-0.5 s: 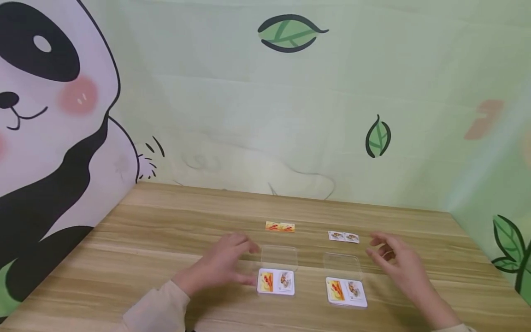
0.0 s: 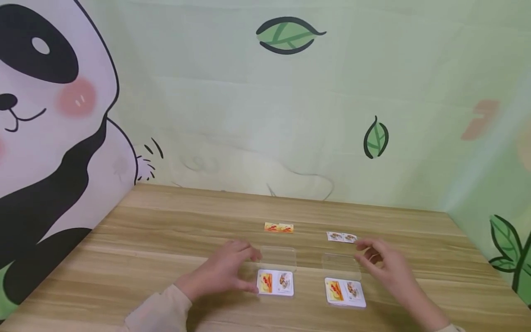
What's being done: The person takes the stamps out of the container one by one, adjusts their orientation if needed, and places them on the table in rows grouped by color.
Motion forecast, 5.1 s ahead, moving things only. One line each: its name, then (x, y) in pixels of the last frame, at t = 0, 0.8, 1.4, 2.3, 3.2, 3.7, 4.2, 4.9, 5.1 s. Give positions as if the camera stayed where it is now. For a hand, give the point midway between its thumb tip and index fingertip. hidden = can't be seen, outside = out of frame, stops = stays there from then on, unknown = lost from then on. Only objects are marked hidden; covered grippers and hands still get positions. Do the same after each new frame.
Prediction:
right hand: (344, 243) (318, 253) (298, 258) (273, 266) (266, 271) (264, 272) (264, 271) (265, 267) (264, 266)

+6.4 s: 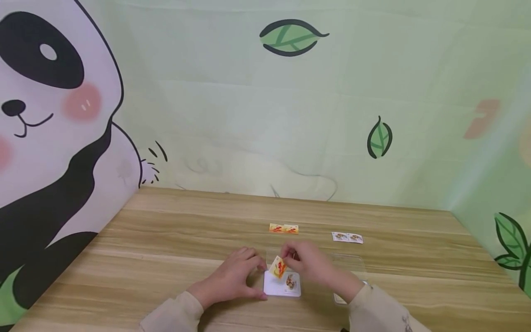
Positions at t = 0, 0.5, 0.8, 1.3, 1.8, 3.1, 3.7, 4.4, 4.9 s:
yellow and red stamp: (278, 267) (284, 253) (288, 244) (292, 234) (295, 229) (306, 228) (306, 229) stops
right hand: (279, 252) (286, 240) (290, 232) (294, 224) (297, 220) (307, 221) stops

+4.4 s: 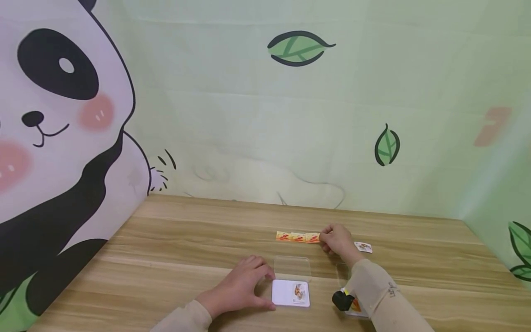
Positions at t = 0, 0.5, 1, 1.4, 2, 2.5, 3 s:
right hand: (315, 233) (315, 232) (317, 228) (317, 221) (316, 219) (313, 232) (305, 251)

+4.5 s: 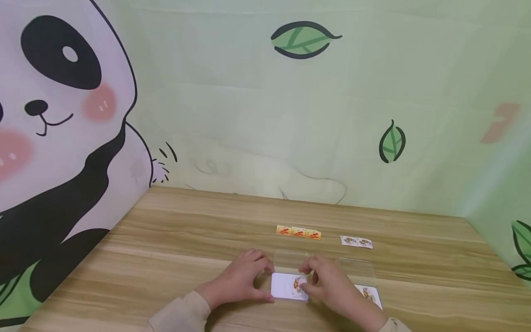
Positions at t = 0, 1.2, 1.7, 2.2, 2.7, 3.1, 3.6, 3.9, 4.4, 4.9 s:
white picture stamp: (298, 286) (298, 287) (299, 287) (299, 287) (301, 287) (301, 285) (312, 267) (318, 260) (333, 245) (352, 234)
right hand: (294, 271) (293, 276) (295, 274) (296, 271) (299, 270) (300, 269) (311, 254) (318, 248) (333, 236) (350, 227)

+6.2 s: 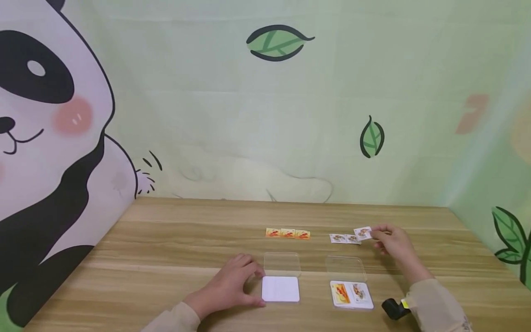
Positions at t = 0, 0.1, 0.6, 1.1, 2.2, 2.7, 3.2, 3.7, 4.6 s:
white picture stamp: (363, 233) (365, 234) (368, 236) (369, 239) stops
left hand: (262, 280) (262, 280) (262, 280) (262, 281) (262, 280) (262, 280) (263, 280) (276, 273) (306, 274)
right hand: (360, 228) (361, 228) (365, 231) (367, 233) (367, 234) (368, 234) (371, 233) (370, 231) (355, 240)

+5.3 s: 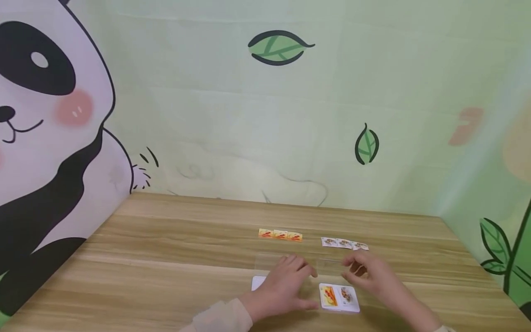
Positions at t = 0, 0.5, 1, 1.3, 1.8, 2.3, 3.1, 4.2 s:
right hand: (333, 262) (324, 274) (321, 282) (320, 283) (320, 283) (321, 282) (321, 278) (326, 276)

